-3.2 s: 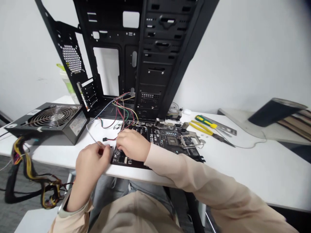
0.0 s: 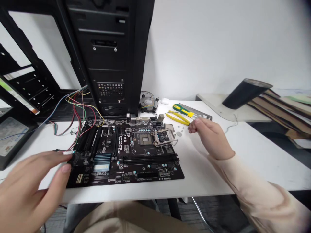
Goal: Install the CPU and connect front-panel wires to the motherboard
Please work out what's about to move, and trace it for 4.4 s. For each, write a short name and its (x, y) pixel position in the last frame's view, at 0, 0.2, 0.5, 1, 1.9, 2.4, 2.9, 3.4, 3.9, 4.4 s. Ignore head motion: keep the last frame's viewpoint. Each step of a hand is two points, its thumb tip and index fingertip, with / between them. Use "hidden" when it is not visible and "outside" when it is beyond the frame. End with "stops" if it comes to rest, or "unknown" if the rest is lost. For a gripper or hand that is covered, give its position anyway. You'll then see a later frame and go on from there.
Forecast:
square silver CPU: (169, 127) (169, 127) (169, 127) (169, 127) (169, 127) (169, 127) (169, 127) (169, 126) (171, 127) (170, 116)
right hand: (193, 119)/(195, 132) (186, 115)/(181, 149) (144, 141)/(139, 205) (141, 155)/(138, 226) (136, 156)/(141, 227) (134, 161)/(142, 227) unknown

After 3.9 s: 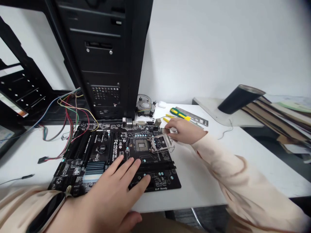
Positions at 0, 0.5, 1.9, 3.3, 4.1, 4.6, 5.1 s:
square silver CPU: (168, 131) (166, 121) (143, 146) (141, 144) stops
metal CPU socket load plate with lever: (161, 142) (161, 142) hidden hidden (155, 146) (155, 142) (147, 143)
left hand: (135, 212)/(149, 178) (143, 214)/(145, 173) (143, 213)/(146, 174) (144, 213)/(146, 174) (144, 212)/(147, 174) (140, 207)/(146, 173) (142, 205)/(145, 173)
right hand: (168, 134)/(167, 134) (164, 123)/(165, 115) (147, 143)/(142, 144) (146, 142)/(142, 144) (153, 135)/(149, 131) (156, 136)/(148, 133) (148, 152)/(137, 137)

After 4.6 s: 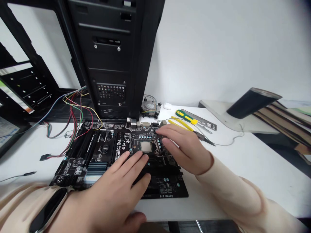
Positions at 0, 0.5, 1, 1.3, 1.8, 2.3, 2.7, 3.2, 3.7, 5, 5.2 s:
metal CPU socket load plate with lever: (161, 145) (152, 146) (144, 145) (146, 148) (146, 147) (147, 147) (146, 147) (146, 147) (144, 147) (158, 141) (158, 141)
left hand: (143, 215)/(150, 178) (145, 213)/(148, 177) (139, 206)/(147, 175) (137, 205)/(147, 175) (136, 205)/(148, 172) (140, 207)/(148, 173) (144, 209)/(148, 173) stops
right hand: (163, 138)/(154, 135) (153, 155)/(142, 138) (150, 156)/(151, 156) (152, 154)/(160, 160) (155, 149)/(164, 158) (163, 138)/(170, 148) (158, 152)/(152, 149) (158, 149)/(158, 154) (150, 162)/(146, 158) (154, 149)/(153, 126) (157, 149)/(154, 124)

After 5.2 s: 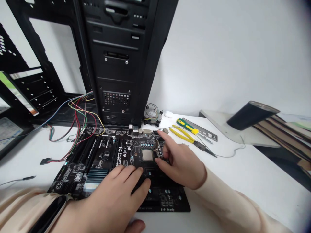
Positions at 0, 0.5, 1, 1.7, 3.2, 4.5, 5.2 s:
metal CPU socket load plate with lever: (160, 150) (165, 153) (166, 155) (166, 156) hidden hidden hidden
right hand: (159, 158)/(156, 132) (167, 152)/(158, 138) (165, 145)/(162, 142) (166, 145)/(163, 142) (152, 164)/(144, 152) stops

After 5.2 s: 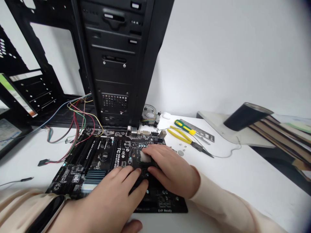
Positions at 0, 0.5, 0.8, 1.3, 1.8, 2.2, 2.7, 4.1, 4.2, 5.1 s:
left hand: (142, 224)/(147, 184) (142, 222)/(148, 184) (143, 224)/(148, 185) (141, 224)/(147, 185) (142, 223)/(147, 185) (141, 222)/(147, 185) (141, 221)/(146, 184) (142, 224)/(147, 186) (142, 224)/(147, 186) (134, 220)/(146, 184)

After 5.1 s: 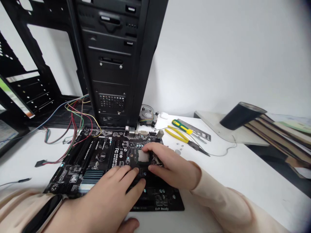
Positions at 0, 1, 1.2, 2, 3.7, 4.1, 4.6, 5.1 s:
left hand: (131, 218)/(143, 183) (138, 222)/(144, 185) (135, 219)/(144, 184) (139, 220)/(144, 184) unknown
right hand: (150, 165)/(142, 151) (149, 171)/(139, 156) (151, 158)/(142, 149) (157, 149)/(149, 145) (158, 147)/(154, 137) (158, 148)/(154, 138) (156, 149)/(152, 139) (164, 142)/(159, 137)

